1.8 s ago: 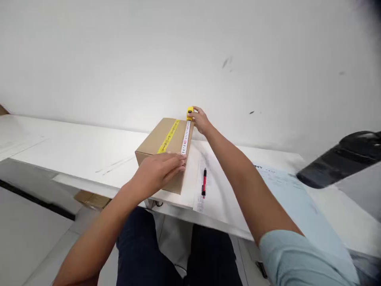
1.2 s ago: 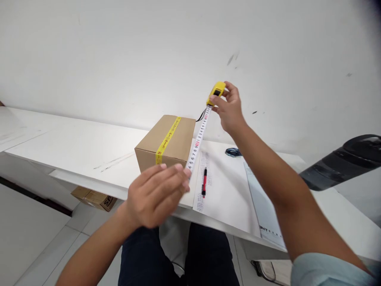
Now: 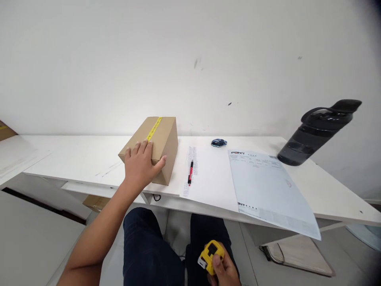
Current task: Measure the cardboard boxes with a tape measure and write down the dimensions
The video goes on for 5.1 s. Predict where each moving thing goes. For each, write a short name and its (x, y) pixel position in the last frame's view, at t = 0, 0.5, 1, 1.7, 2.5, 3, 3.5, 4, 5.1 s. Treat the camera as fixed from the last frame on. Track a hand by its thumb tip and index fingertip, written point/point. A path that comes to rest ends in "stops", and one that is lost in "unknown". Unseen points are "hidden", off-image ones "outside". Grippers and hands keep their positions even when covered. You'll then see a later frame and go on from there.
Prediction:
cardboard box with yellow tape: (152, 149) (143, 148) (158, 151) (141, 147) (144, 153) stops
yellow tape measure: (211, 257) (197, 252) (190, 251) (187, 230) (153, 185) (174, 144) (180, 147) (178, 266) (191, 214)
red and black pen: (190, 172) (190, 172) (190, 172) (190, 172) (190, 172) (190, 172) (190, 172) (190, 172) (210, 162)
left hand: (163, 157)/(153, 144) (156, 185)/(139, 162) (157, 166)/(152, 151) (107, 140)/(114, 150) (114, 204)/(116, 204) (116, 171)/(117, 161) (110, 178)/(109, 175) outside/(198, 244) (195, 213)/(187, 190)
right hand: (214, 252)/(206, 243) (196, 246)/(194, 246) (190, 245)/(188, 246) (181, 231)/(185, 227) (149, 196)/(152, 169) (174, 148)/(177, 134) (181, 153)/(184, 137) (185, 277)/(176, 252) (200, 155)/(197, 166)

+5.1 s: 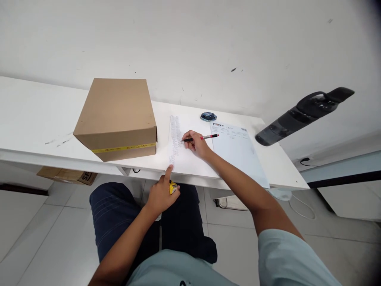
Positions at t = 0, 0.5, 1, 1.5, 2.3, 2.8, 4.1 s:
yellow tape measure: (173, 188) (174, 188) (174, 188) (173, 187) (174, 188) (174, 188) (172, 218)
red and black pen: (200, 138) (196, 147) (196, 141) (197, 141) (198, 140) (199, 139) (181, 137)
left hand: (176, 187)/(169, 166) (177, 187)/(171, 167) (177, 188)/(170, 167) (176, 188)/(171, 167) (177, 188)/(171, 167) (176, 188)/(171, 167) (183, 224)/(179, 203)
right hand: (190, 130)/(183, 141) (180, 145)/(180, 141) (180, 140)/(187, 148) (180, 141)/(187, 149) (182, 140)/(187, 149) (183, 140)/(188, 148) (192, 136)/(190, 126)

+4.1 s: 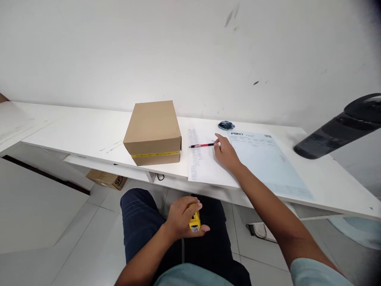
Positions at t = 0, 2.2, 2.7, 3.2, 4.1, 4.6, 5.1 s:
yellow tape measure: (195, 222) (193, 205) (189, 206) (183, 202) (206, 129) (192, 121) (187, 121)
right hand: (215, 145)/(213, 135) (194, 199)/(193, 201) (192, 199)/(191, 200) (184, 196)/(181, 199) (199, 142)/(212, 117) (187, 128)/(193, 110) (184, 129)/(188, 112)

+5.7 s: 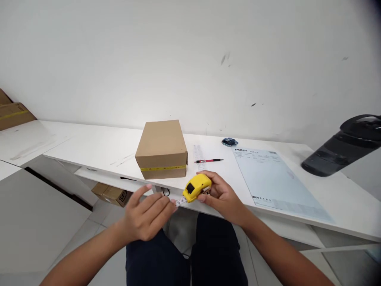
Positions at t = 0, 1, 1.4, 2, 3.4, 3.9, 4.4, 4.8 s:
cardboard box with yellow tape: (162, 149) (162, 149) (155, 138) (157, 155) stops
yellow tape measure: (197, 187) (169, 113) (167, 119) (184, 144) (152, 118) (153, 120) (205, 126) (214, 222)
left hand: (172, 203)/(171, 203) (172, 158)/(171, 162) (162, 135)/(161, 136) (165, 177)/(160, 178) (178, 163)/(173, 160) (179, 165)/(173, 163) (159, 190)/(162, 184) (198, 235)/(205, 237)
right hand: (198, 193)/(195, 172) (169, 116)/(174, 111) (165, 125)/(171, 117) (174, 153)/(181, 139) (153, 126)/(154, 118) (155, 127)/(155, 116) (192, 133)/(209, 113) (211, 229)/(209, 211)

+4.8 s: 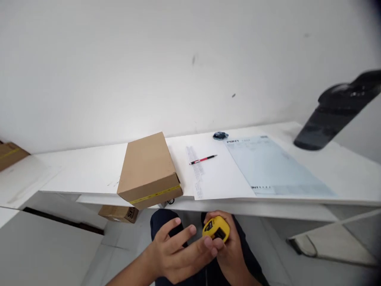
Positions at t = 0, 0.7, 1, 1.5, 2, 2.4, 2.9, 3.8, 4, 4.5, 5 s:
cardboard box with yellow tape: (149, 171) (149, 171) (149, 171) (146, 167) (146, 166) (146, 166) (146, 166) (144, 166) (145, 165) (147, 163) (151, 158)
yellow tape measure: (216, 230) (209, 256) (207, 252) (209, 253) (198, 250) (188, 182) (154, 197) (168, 133) (172, 133) (179, 143) (182, 140)
left hand: (203, 247)/(209, 250) (206, 266)/(209, 256) (207, 267)/(206, 234) (150, 181)/(139, 158) unknown
right hand: (213, 239)/(210, 217) (211, 236)/(202, 251) (210, 234)/(203, 251) (213, 238)/(207, 254) (200, 240)/(196, 248) (181, 194)/(186, 173) (153, 216)/(144, 184) (173, 134)/(169, 123) (180, 131)/(177, 124) (213, 137)/(212, 133) (216, 125)/(215, 126)

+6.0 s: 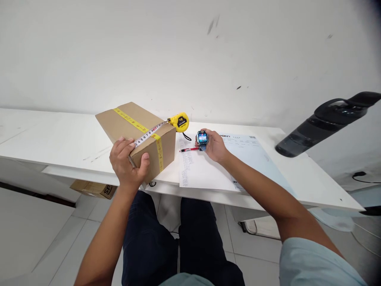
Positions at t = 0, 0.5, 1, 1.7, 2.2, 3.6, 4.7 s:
cardboard box with yellow tape: (140, 140) (139, 141) (137, 142) (137, 142) (136, 143) (131, 150) (144, 144)
yellow tape measure: (180, 122) (179, 123) (179, 124) (177, 124) (177, 124) (185, 120) (183, 239)
dark blue smartwatch: (202, 140) (211, 142) (211, 141) hidden hidden (210, 138) (210, 138)
left hand: (146, 154)/(136, 148) (146, 155)/(136, 147) (145, 155)/(136, 148) (145, 156)/(135, 149) (145, 156)/(135, 149) (135, 165)/(138, 164) (149, 153)/(145, 128)
right hand: (204, 130)/(202, 132) (212, 121)/(202, 136) (210, 119)/(208, 138) (203, 133)/(206, 133) (192, 132)/(193, 116) (193, 125)/(183, 120) (192, 254)/(175, 238)

